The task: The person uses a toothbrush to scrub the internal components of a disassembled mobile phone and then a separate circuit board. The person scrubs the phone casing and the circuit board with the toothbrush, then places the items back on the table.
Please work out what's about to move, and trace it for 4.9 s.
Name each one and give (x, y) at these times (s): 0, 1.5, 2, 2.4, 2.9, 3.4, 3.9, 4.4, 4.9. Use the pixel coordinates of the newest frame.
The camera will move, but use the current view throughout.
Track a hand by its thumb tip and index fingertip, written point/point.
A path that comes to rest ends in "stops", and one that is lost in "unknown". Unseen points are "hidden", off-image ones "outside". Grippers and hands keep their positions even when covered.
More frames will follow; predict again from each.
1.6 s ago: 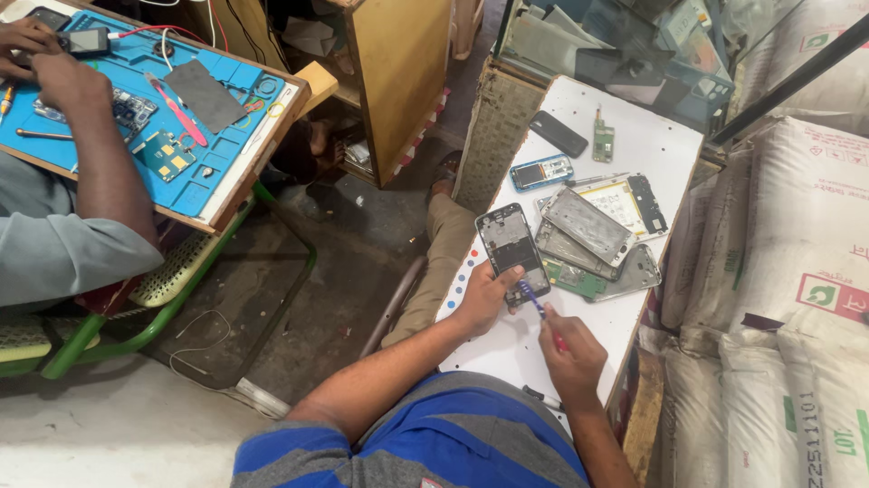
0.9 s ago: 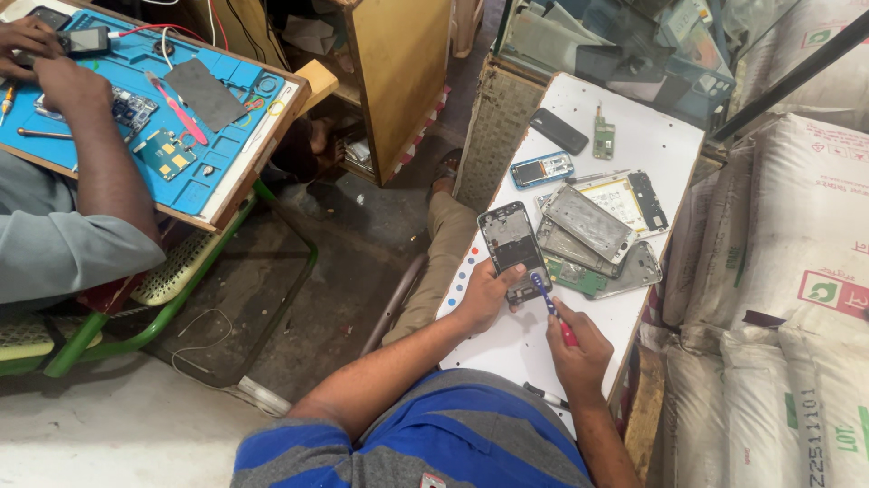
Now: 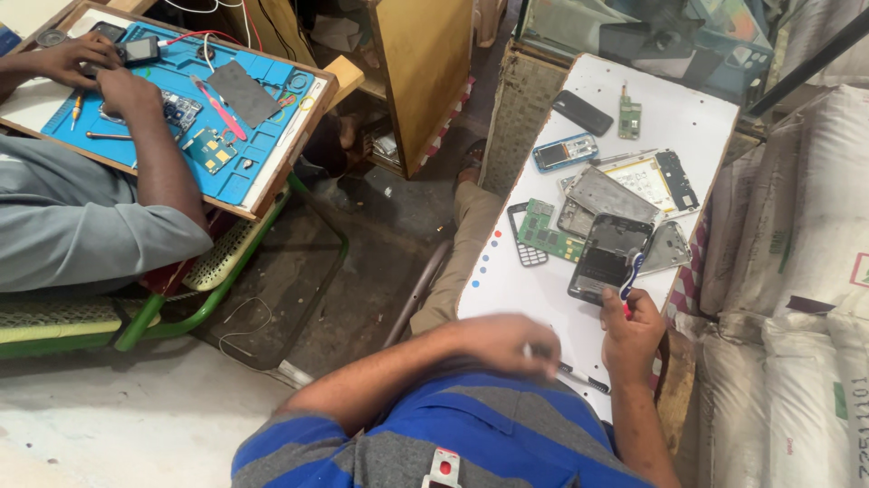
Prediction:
blue and pink toothbrush: (626, 294) (623, 292) (621, 292) (621, 291) (621, 287) (620, 287) (620, 287) (606, 293) (588, 281)
black opened smartphone chassis: (608, 260) (603, 260) (601, 261) (602, 258) (600, 256) (599, 257) (603, 255) (580, 264) (558, 242)
left hand: (547, 375)/(551, 370) (572, 425)/(566, 421) (577, 431)/(573, 426) (588, 426)/(587, 419) (583, 424)/(584, 418) (579, 417)/(581, 410) (563, 296)/(567, 299) (567, 280)/(572, 268) (550, 254)/(561, 250)
right hand: (605, 295)/(613, 296) (605, 294)/(611, 294) (602, 294)/(609, 296) (600, 293)/(603, 296) (600, 290)/(604, 292) (599, 291)/(602, 291) (599, 293)/(603, 294) (586, 297)/(591, 297) (589, 294)/(606, 269)

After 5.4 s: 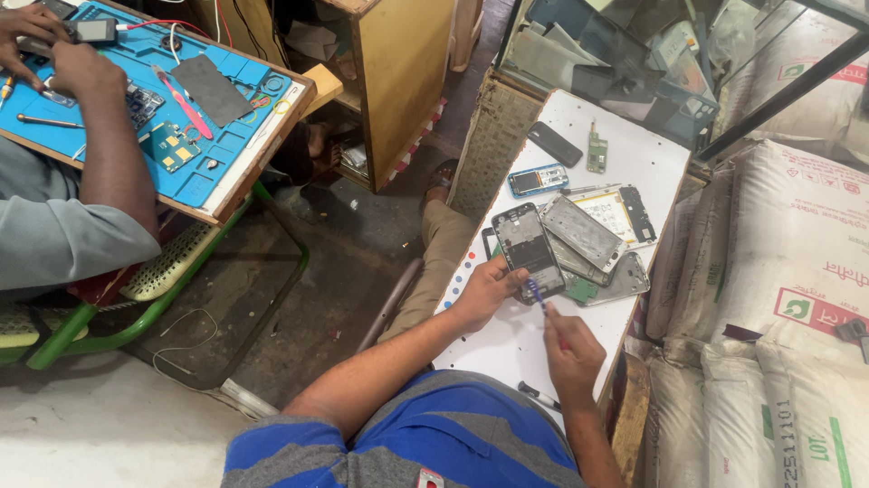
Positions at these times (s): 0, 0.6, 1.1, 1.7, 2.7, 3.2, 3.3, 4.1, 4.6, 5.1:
blue and pink toothbrush: (549, 316) (560, 314) (565, 314) (566, 310) (563, 313) (561, 316) (563, 315) (558, 317) (553, 319) (551, 319)
right hand: (546, 321)/(547, 305) (556, 318)/(559, 306) (563, 318)/(571, 303) (564, 318)/(572, 305) (562, 319)/(567, 310) (559, 320)/(564, 310) (562, 320)/(567, 310) (556, 320)/(560, 312) (551, 323)/(556, 313) (549, 322)/(554, 314)

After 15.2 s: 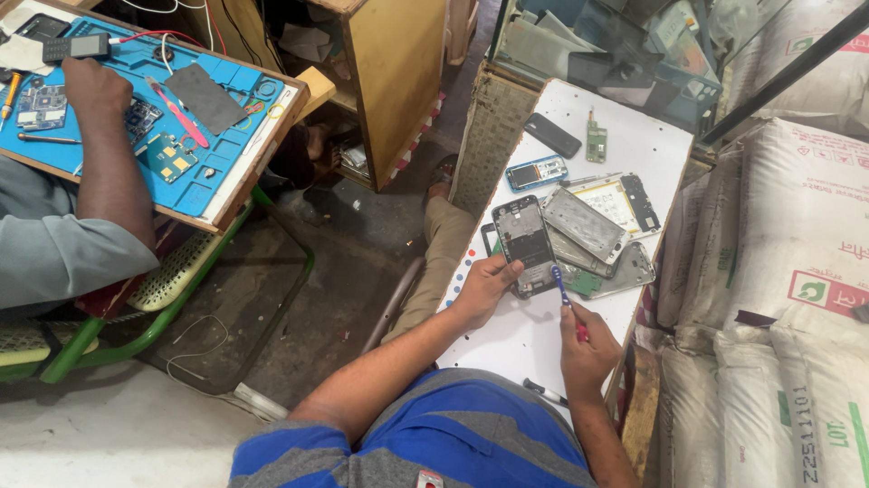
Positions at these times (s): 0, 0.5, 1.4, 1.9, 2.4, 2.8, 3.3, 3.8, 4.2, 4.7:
black opened smartphone chassis: (525, 245) (527, 247) (527, 246) (529, 248) (540, 275) (552, 293) (551, 300) stops
left hand: (515, 265)/(527, 270) (517, 263)/(529, 271) (517, 264)/(526, 273) (521, 264)/(530, 273) (529, 284)/(539, 286) (541, 300)/(546, 299) (543, 305)/(545, 297) (539, 300)/(534, 297) (540, 304)/(528, 300) (543, 304)/(536, 293)

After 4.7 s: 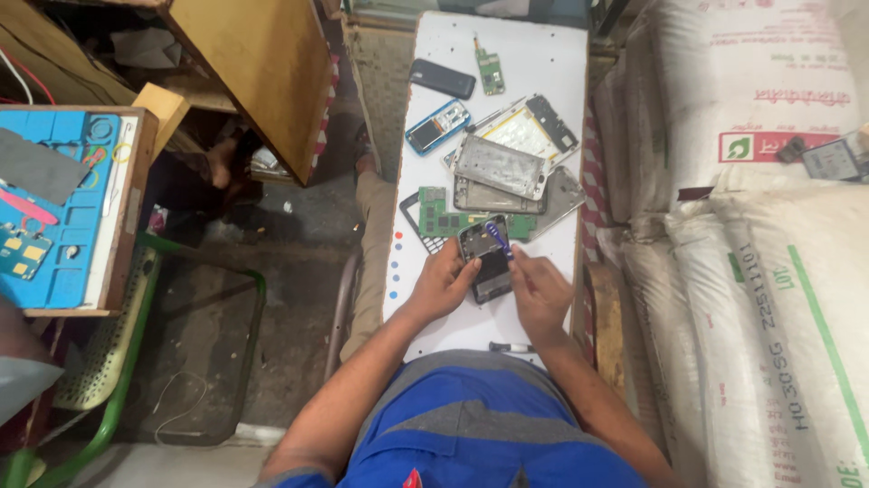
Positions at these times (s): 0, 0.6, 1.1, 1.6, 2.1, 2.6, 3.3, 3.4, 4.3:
blue and pink toothbrush: (511, 255) (503, 256) (513, 260) (509, 261) (506, 265) (500, 268) (496, 270) (506, 260) (513, 256)
right hand: (511, 263)/(514, 246) (505, 265)/(506, 250) (513, 264)/(514, 247) (510, 266)/(511, 247) (505, 265)/(504, 252) (498, 268)/(496, 258) (497, 272)/(496, 257) (508, 265)/(509, 248) (513, 263)/(517, 246)

